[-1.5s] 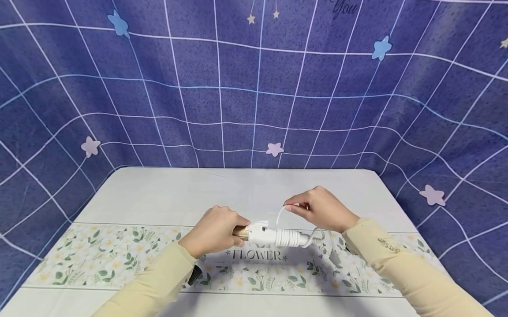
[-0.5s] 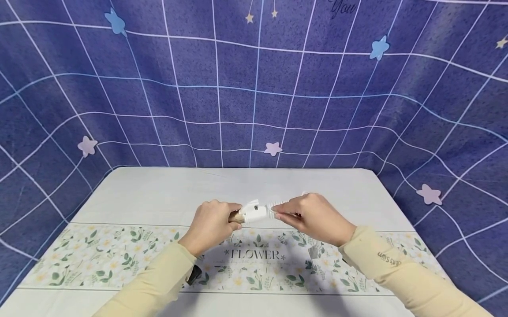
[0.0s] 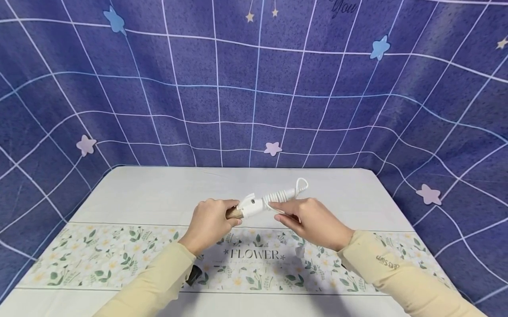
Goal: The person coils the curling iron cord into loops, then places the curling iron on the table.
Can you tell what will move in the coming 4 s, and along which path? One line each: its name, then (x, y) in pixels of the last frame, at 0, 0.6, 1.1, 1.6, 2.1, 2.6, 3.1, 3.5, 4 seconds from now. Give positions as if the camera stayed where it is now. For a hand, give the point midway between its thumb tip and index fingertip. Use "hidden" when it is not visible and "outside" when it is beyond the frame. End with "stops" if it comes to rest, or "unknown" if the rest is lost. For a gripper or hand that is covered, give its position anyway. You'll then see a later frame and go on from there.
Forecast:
white curling iron with cord: (260, 203) (258, 194) (255, 189) (260, 191) (265, 204) (271, 230) (274, 238) (272, 234) (269, 226)
left hand: (236, 214) (234, 206) (232, 200) (237, 201) (241, 212) (245, 230) stops
right hand: (268, 211) (268, 218) (278, 227) (277, 233) (280, 221) (282, 215) (280, 212) stops

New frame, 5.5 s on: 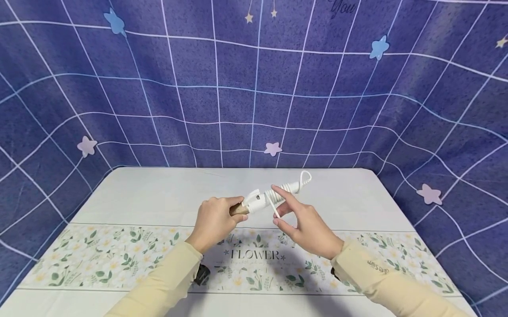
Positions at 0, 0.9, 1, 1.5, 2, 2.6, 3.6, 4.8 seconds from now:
white curling iron with cord: (263, 200) (262, 198) (264, 200) (268, 210) (271, 223) (274, 232) (265, 217) (257, 207)
left hand: (241, 209) (240, 208) (241, 210) (246, 219) (247, 224) (249, 227) (243, 218) (237, 209)
right hand: (267, 205) (276, 227) (277, 227) (280, 224) (293, 219) (292, 221) (283, 207) (270, 199)

